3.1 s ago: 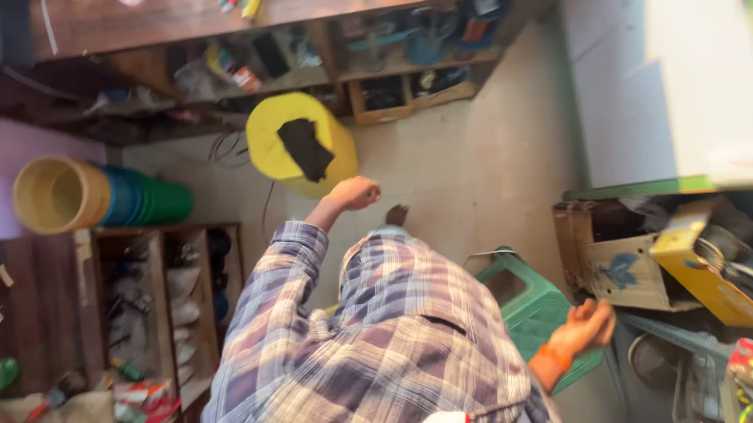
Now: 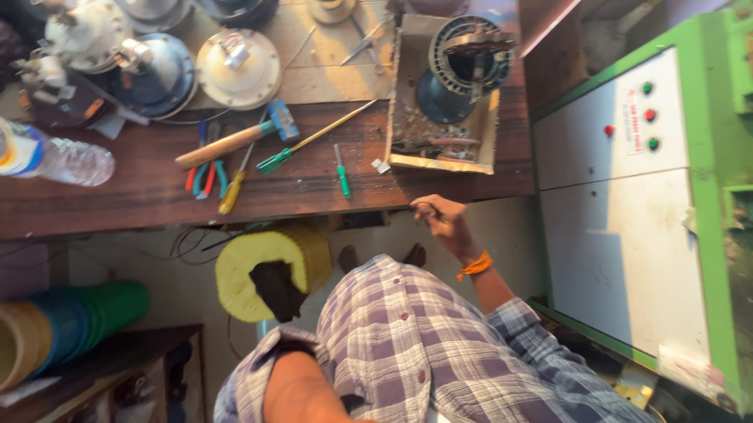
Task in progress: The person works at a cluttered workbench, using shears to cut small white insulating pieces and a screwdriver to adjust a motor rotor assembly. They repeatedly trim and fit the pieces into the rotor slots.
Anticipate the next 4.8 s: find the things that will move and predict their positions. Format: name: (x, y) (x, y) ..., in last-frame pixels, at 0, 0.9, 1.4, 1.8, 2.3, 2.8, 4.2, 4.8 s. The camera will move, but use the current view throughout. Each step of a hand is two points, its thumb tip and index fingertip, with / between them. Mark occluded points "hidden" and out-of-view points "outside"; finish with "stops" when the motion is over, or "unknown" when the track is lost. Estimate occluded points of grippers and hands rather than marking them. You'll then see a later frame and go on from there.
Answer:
small white insulating piece: (384, 168) (387, 194) (400, 224) (401, 228) (340, 229) hidden (272, 233) (350, 165)
long metal shears: (366, 42) (366, 42) (366, 42) (366, 42) (366, 42) (366, 42) (296, 182) (373, 202)
right hand: (419, 205)/(414, 203) (390, 202)/(379, 186) (404, 222)/(399, 213) (403, 231)/(407, 230) (363, 36)/(357, 45) outside (316, 188)/(311, 192) (404, 236)/(399, 216)

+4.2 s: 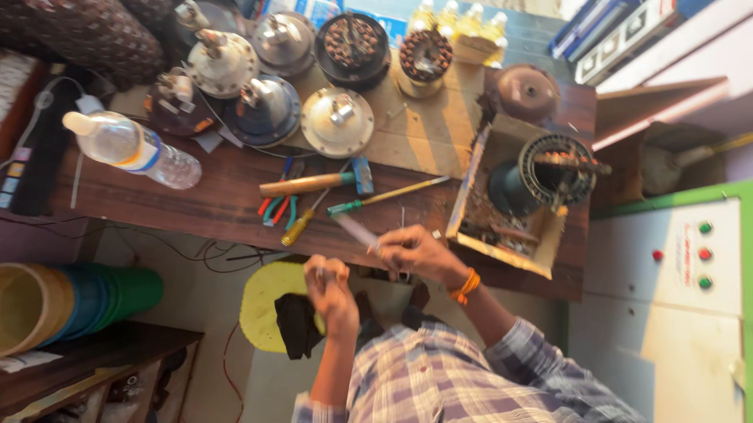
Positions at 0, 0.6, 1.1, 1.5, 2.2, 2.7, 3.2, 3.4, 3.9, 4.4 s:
small white insulating piece: (320, 274) (412, 230) (486, 244) (514, 243) (501, 248) (496, 253) (496, 246) (511, 277) (508, 269) (506, 262)
long metal shears: (367, 239) (427, 272) (511, 280) (531, 274) (514, 279) (511, 282) (566, 263) (588, 263) (563, 257) (548, 254)
left hand: (335, 268)/(330, 264) (415, 231)/(404, 209) (485, 240)/(487, 233) (509, 240)/(512, 238) (500, 240)/(498, 241) (495, 242)/(495, 245) (492, 251)/(499, 242) (504, 279)/(516, 247) (507, 282)/(525, 249) (508, 263)/(509, 252)
right hand: (379, 246)/(372, 248) (444, 310)/(445, 290) (508, 312)/(502, 304) (532, 323)/(498, 292) (518, 333)/(493, 300) (520, 335)/(495, 309) (535, 298)/(522, 280) (534, 284)/(531, 259) (516, 279)/(518, 265) (511, 281)/(508, 267)

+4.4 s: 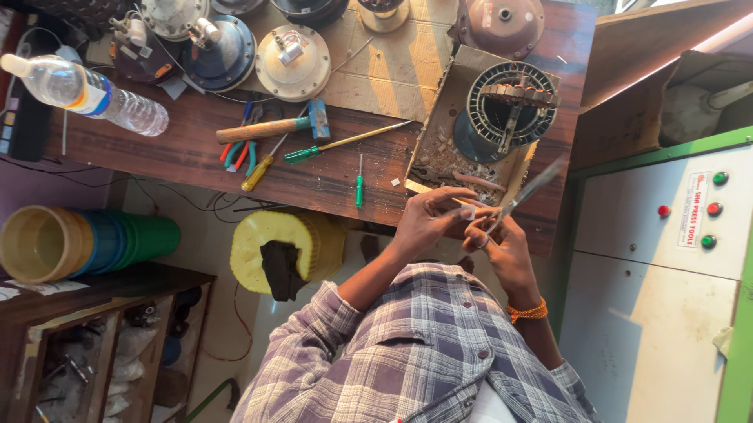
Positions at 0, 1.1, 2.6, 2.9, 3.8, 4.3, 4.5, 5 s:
small white insulating piece: (467, 211) (445, 186) (447, 190) (452, 190) (442, 175) (425, 193) (428, 205) hidden
long metal shears: (513, 203) (458, 224) (464, 225) (464, 233) (534, 200) (506, 229) (504, 221) (504, 221)
left hand: (467, 212)/(471, 201) (442, 179)/(444, 177) (440, 188)/(444, 184) (450, 186)/(451, 183) (439, 173)/(443, 171) (423, 194)/(420, 193) (424, 205)/(420, 204) (444, 220)/(444, 219)
right hand: (471, 231)/(473, 218) (455, 278)/(443, 248) (456, 269)/(445, 243) (455, 280)/(444, 249) (506, 245)/(495, 238) (505, 238)/(509, 229) (522, 224)/(518, 210) (453, 224)/(455, 216)

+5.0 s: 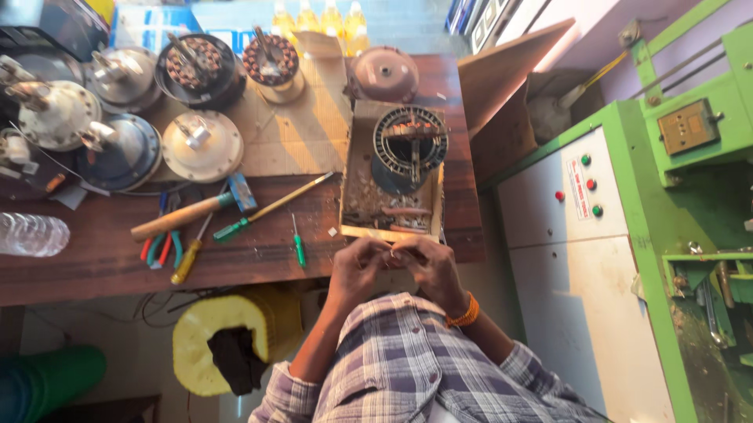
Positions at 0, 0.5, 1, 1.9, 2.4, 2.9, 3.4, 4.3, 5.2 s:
small white insulating piece: hidden hidden hidden (442, 208) (490, 245) (465, 198) (445, 199) (429, 216) hidden
left hand: (387, 254)/(387, 253) (391, 256)/(392, 257) (425, 236)/(422, 233) (409, 198)/(415, 197) (339, 222)/(365, 230) (459, 212)/(455, 192) (441, 202)/(437, 195) (427, 214)/(427, 214) (422, 205)/(419, 202)
right hand: (396, 256)/(395, 248) (398, 259)/(397, 254) (429, 235)/(425, 232) (448, 203)/(438, 197) (496, 233)/(496, 235) (472, 195)/(465, 190) (448, 204)/(446, 196) (434, 216)/(433, 213) (428, 202)/(424, 199)

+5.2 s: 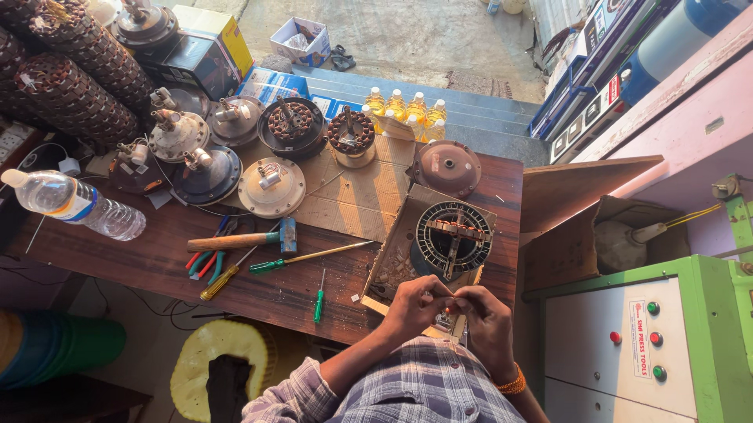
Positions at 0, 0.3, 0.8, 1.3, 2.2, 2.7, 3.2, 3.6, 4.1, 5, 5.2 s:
small white insulating piece: hidden hidden (443, 307) (468, 296) (516, 275) (508, 267) (502, 260) (498, 260) (493, 261) (491, 271) (488, 270)
left hand: (451, 300)/(449, 296) (447, 302)/(446, 297) (437, 316)/(438, 307) (432, 314)/(431, 309) outside unknown
right hand: (459, 299)/(455, 294) (456, 304)/(457, 298) (449, 307)/(448, 308) (441, 309)/(439, 312) (521, 280)/(524, 272) (501, 249)/(504, 243) (501, 252)/(506, 243) (493, 247)/(498, 238) (493, 245)/(498, 237) (487, 253)/(491, 247) (487, 258)/(492, 251)

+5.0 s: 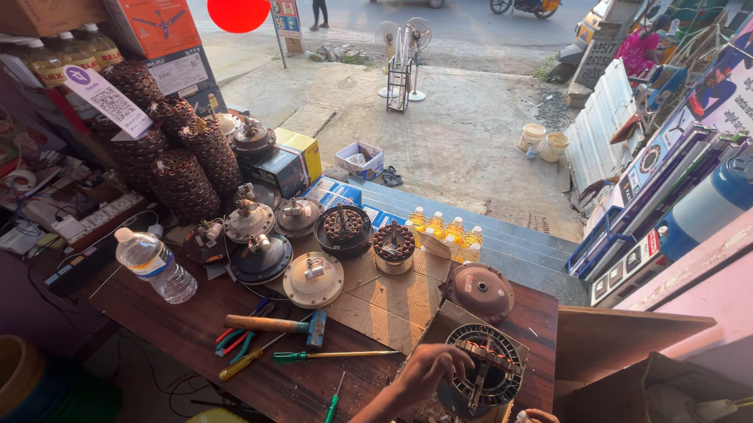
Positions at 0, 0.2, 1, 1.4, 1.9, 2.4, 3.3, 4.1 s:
small white insulating piece: (521, 416) (519, 415) (515, 420) outside (498, 385) hidden hidden hidden
left hand: (451, 357)/(469, 365) (471, 374)/(482, 347) (479, 367)/(486, 321) (482, 373)/(491, 350) (483, 361)/(485, 312) (481, 360)/(490, 336) (491, 362)/(495, 336) (491, 360)/(496, 333)
right hand: (517, 393)/(523, 386) (518, 399)/(523, 392) outside outside (504, 389)/(507, 388) (488, 379)/(493, 378) (495, 372)/(498, 364) (492, 370)/(495, 366)

